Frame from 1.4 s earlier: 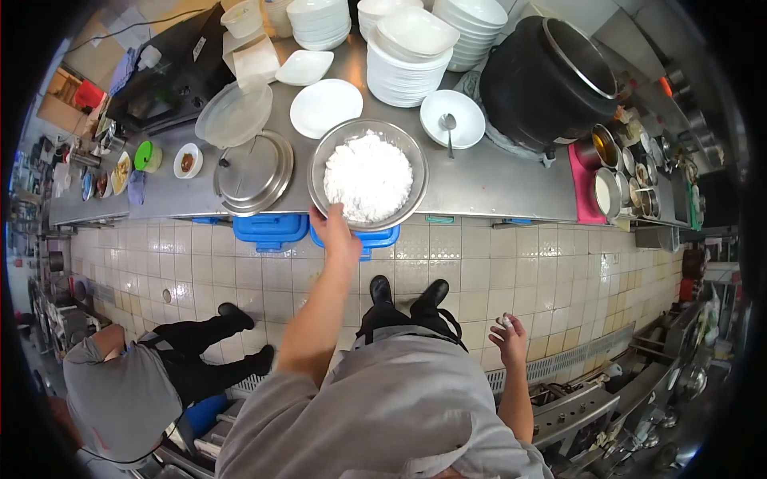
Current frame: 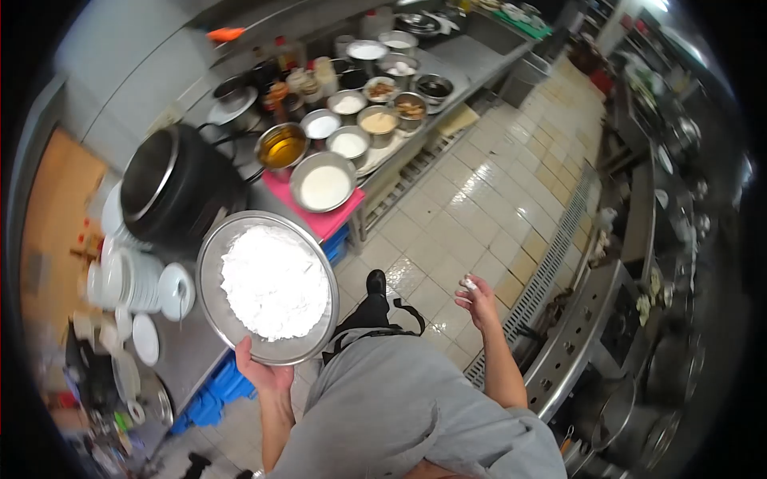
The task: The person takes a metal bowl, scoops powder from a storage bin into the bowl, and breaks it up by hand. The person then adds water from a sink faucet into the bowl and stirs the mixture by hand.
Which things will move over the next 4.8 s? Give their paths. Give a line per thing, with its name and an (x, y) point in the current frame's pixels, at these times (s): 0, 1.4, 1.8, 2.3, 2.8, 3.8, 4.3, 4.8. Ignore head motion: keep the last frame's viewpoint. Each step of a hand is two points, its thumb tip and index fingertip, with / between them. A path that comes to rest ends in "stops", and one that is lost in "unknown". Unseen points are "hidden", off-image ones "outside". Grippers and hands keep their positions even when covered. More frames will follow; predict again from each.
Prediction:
large metal bowl of white powder: (268, 287) (283, 203) (265, 172) (244, 148) (241, 146) (247, 172) (240, 158) (238, 147)
left hand: (244, 337)/(255, 311) (261, 246)/(272, 238) (248, 204)/(254, 201) (241, 171)/(243, 172) (242, 165)/(244, 168) (249, 190)/(254, 201) (237, 179)/(241, 189) (232, 169)/(237, 170)
right hand: (469, 281)/(467, 276) (374, 127)/(366, 116) (250, 152)/(239, 144) (254, 169)/(226, 165) (249, 167)/(230, 172) (230, 131)/(229, 133) (217, 108)/(214, 116) (256, 136)/(229, 148)

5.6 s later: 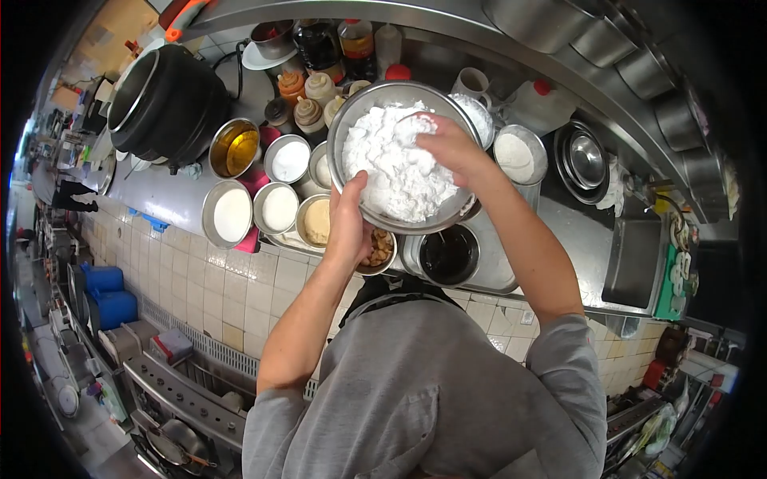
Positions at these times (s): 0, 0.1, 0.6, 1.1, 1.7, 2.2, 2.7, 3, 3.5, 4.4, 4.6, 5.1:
large metal bowl of white powder: (404, 157) (401, 159) (346, 195) (363, 173) (374, 159) (364, 171) (347, 242) (330, 230) (316, 222) (410, 317) (453, 346) (483, 432)
left hand: (359, 174)/(370, 166) (355, 178)/(366, 171) (299, 230)/(313, 215) (316, 196)/(324, 185) (332, 178)/(344, 170) (316, 198)/(331, 188) (323, 311)/(332, 284) (333, 291)/(335, 271) (337, 243)/(333, 246) (452, 301)/(436, 307) (492, 326)/(476, 330) (517, 415)/(503, 412)
right hand: (411, 141)/(400, 124) (428, 121)/(417, 108) (456, 114)/(459, 99) (443, 105)/(431, 86) (389, 159)/(370, 139) (431, 74)/(421, 71) (463, 131)/(448, 114) (476, 100)/(465, 90) (343, 105)/(336, 111) (245, 240)/(248, 244) (247, 265)/(249, 274) (295, 351)/(300, 360)

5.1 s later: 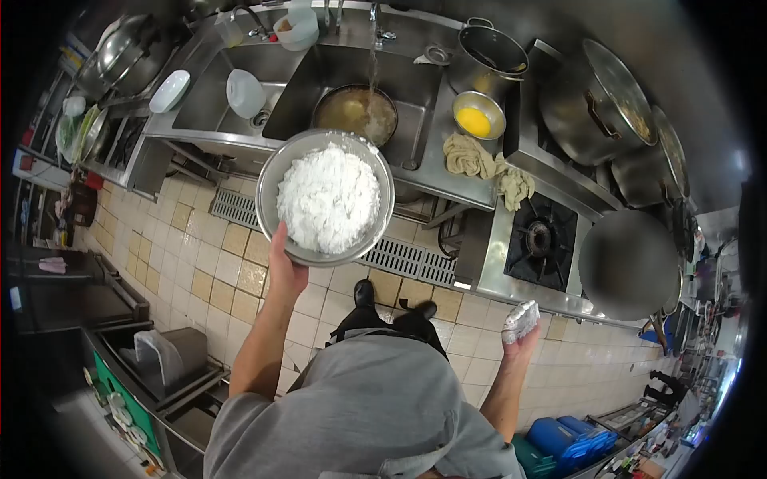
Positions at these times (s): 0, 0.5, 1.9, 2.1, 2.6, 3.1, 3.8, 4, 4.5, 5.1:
large metal bowl of white powder: (325, 198) (367, 110) (361, 59) (369, 71) (373, 84) (375, 75) (376, 90) (378, 88) (379, 89) (389, 103)
left hand: (281, 235)/(295, 223) (326, 123)/(335, 122) (338, 70)/(342, 71) (342, 75)/(349, 78) (346, 87)/(349, 88) (350, 80)/(350, 79) (349, 91)/(351, 94) (351, 90)/(352, 92) (352, 91)/(354, 92) (359, 99)/(362, 100)
right hand: (536, 309)/(534, 304) (535, 271)/(535, 264) (498, 260)/(494, 251) (495, 257)/(492, 247) (493, 252)/(489, 243) (489, 255)/(484, 246) (489, 242)/(483, 236) (490, 247)/(486, 238) (488, 251)/(483, 242) (482, 252)/(479, 241)

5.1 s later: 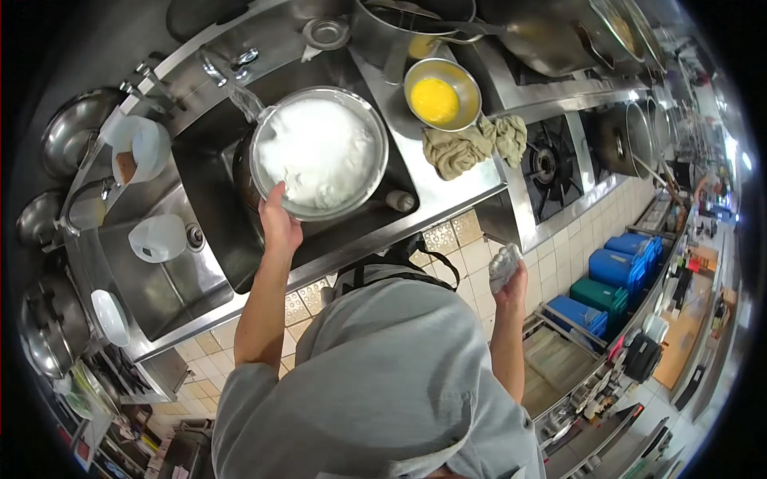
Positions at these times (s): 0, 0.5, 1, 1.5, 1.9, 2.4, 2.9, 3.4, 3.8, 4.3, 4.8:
large metal bowl of white powder: (319, 153) (438, 192) (471, 176) stops
dirty frying pan with black handle: (243, 170) (243, 170) (243, 170) (243, 170) (243, 170) (243, 170) (243, 170) (285, 162) (282, 159) (275, 155) (269, 172)
long metal ladle: (319, 190) (319, 190) (319, 190) (319, 190) (319, 190) (319, 190) (319, 190) (319, 190) (319, 190) (293, 163) (276, 178)
left hand: (281, 184)/(281, 173) (398, 199)/(395, 189) (431, 176)/(415, 171) (306, 291)/(294, 281) (162, 272)/(144, 266) (152, 246)/(145, 243) (169, 217)/(164, 210) (299, 227)/(298, 230) (295, 222)/(296, 226) (291, 220)/(289, 223) (287, 231)/(284, 234)
right hand: (517, 256)/(509, 245) (523, 245)/(517, 235) (508, 228)/(497, 219) (497, 227)/(484, 221) (498, 253)/(489, 250) (467, 273)/(458, 269) (434, 267)/(424, 260) (405, 273)/(402, 267) (339, 203)/(335, 181) (338, 193)/(344, 185) (322, 224)/(329, 216)

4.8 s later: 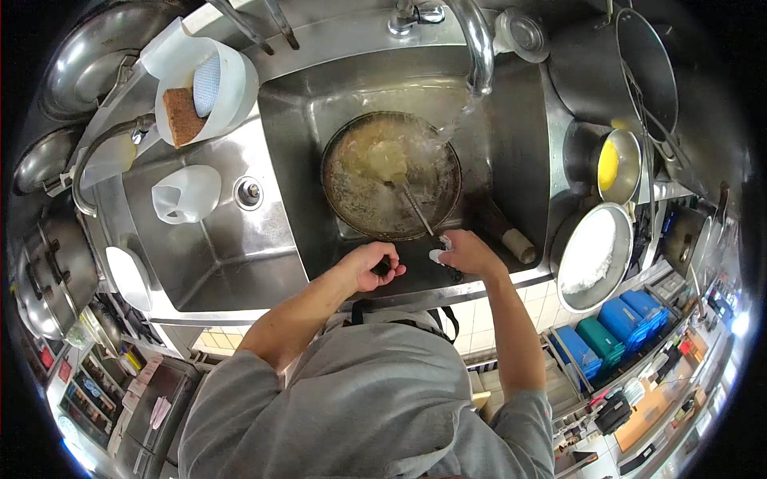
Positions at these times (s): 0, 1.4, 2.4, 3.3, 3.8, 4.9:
large metal bowl of white powder: (593, 256) (593, 256) (593, 256) (593, 256) (593, 256) (563, 251)
dirty frying pan with black handle: (391, 176) (239, 254) (249, 179) (252, 189) stops
long metal ladle: (407, 196) (254, 300) (245, 234) hidden hidden (281, 222)
left hand: (397, 256)/(393, 259) (279, 374)/(278, 372) (244, 252)/(241, 253) (467, 122)/(462, 104) (465, 68)/(454, 69) (411, 205)/(407, 195)
right hand: (440, 260)/(444, 247) (320, 365)/(333, 343) (261, 275)/(273, 267) (542, 331)/(540, 319) (576, 325)/(573, 312) (564, 300)/(561, 282)

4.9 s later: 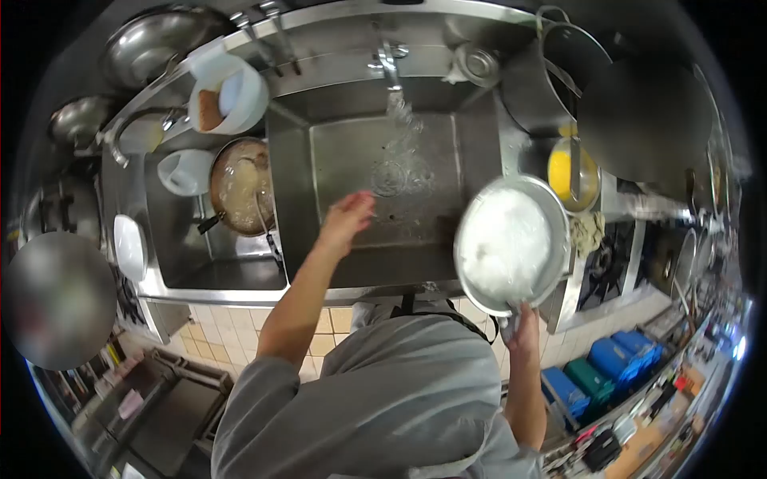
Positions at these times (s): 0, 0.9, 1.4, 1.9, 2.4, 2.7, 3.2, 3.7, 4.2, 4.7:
large metal bowl of white powder: (512, 245) (417, 146) (465, 213) (518, 260) (538, 252) stops
left hand: (370, 200)/(370, 195) (336, 127)/(345, 127) (399, 46)/(408, 53) (411, 51)/(410, 71) (520, 233)/(522, 215) (512, 232)/(524, 214) (520, 225)/(524, 203) (521, 218)/(526, 204) (464, 255)/(475, 221) (421, 295)/(440, 268)
right hand: (519, 298)/(517, 283) (447, 197)/(440, 192) (489, 269)/(485, 267) (521, 308)/(514, 302) (562, 318)/(561, 306) (577, 285)/(584, 272) (558, 240)/(569, 220) (503, 259)/(526, 221) (534, 248)/(544, 226) (529, 281)/(549, 250)

